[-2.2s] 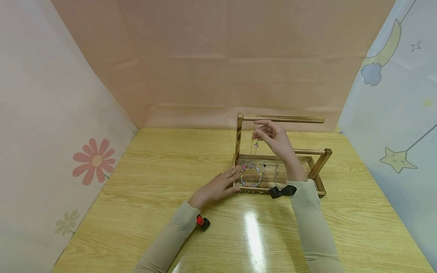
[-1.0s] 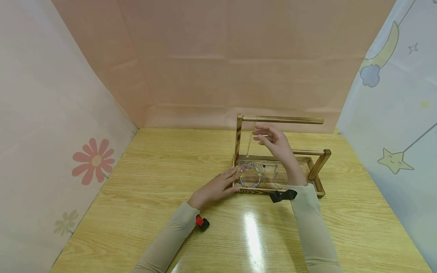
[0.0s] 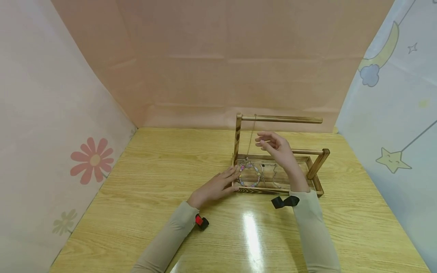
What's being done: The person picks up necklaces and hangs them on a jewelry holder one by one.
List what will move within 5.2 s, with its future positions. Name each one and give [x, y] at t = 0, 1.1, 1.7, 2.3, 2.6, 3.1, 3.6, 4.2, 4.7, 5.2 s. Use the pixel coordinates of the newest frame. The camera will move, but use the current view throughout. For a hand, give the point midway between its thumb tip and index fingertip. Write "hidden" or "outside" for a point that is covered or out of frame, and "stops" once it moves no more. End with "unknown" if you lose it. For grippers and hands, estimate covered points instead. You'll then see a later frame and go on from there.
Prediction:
right hand: [264, 139] [264, 146] [264, 153] [263, 160] [264, 162] [265, 162] [267, 163] [268, 163] [272, 163] [272, 165]

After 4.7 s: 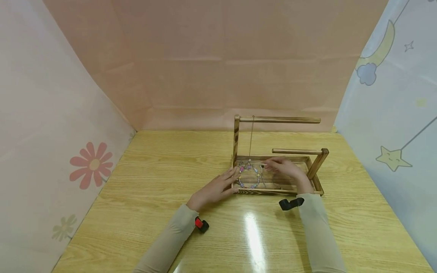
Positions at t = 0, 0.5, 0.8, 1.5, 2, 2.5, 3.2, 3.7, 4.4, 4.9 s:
right hand: [272, 164] [271, 166] [271, 167] [268, 169] [265, 170] [267, 172] [269, 166] [267, 164] [270, 161] [270, 160]

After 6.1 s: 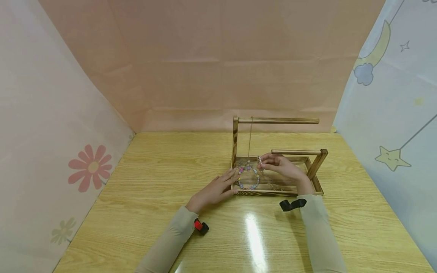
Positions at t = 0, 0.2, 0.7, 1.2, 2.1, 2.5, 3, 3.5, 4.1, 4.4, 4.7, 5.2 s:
pearl and chain necklace: [262, 171] [261, 171] [260, 172] [259, 172] [259, 170] [259, 167] [258, 163] [258, 160] [257, 153] [258, 151] [258, 149] [259, 146]
right hand: [267, 165] [265, 166] [264, 167] [264, 167] [264, 164] [265, 161] [265, 157] [264, 154] [264, 148] [264, 145] [265, 142] [266, 138]

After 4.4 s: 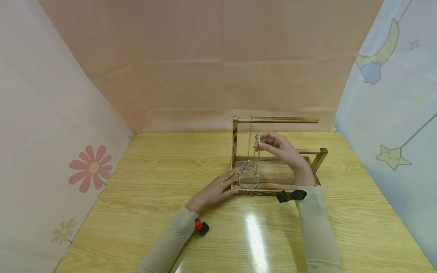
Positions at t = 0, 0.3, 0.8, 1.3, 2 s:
pearl and chain necklace: [257, 150] [258, 149] [259, 145] [261, 142] [265, 138]
right hand: [264, 144] [265, 142] [266, 137] [268, 133] [272, 129]

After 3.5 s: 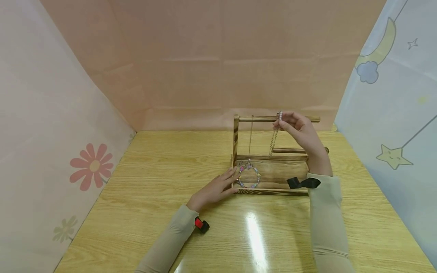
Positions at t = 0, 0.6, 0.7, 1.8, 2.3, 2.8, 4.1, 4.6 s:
pearl and chain necklace: [276, 132] [281, 132] [283, 132] [294, 132] [298, 133] [302, 134] [314, 135] [317, 135]
right hand: [284, 121] [291, 120] [293, 121] [306, 121] [309, 122] [314, 123] [327, 126] [330, 125]

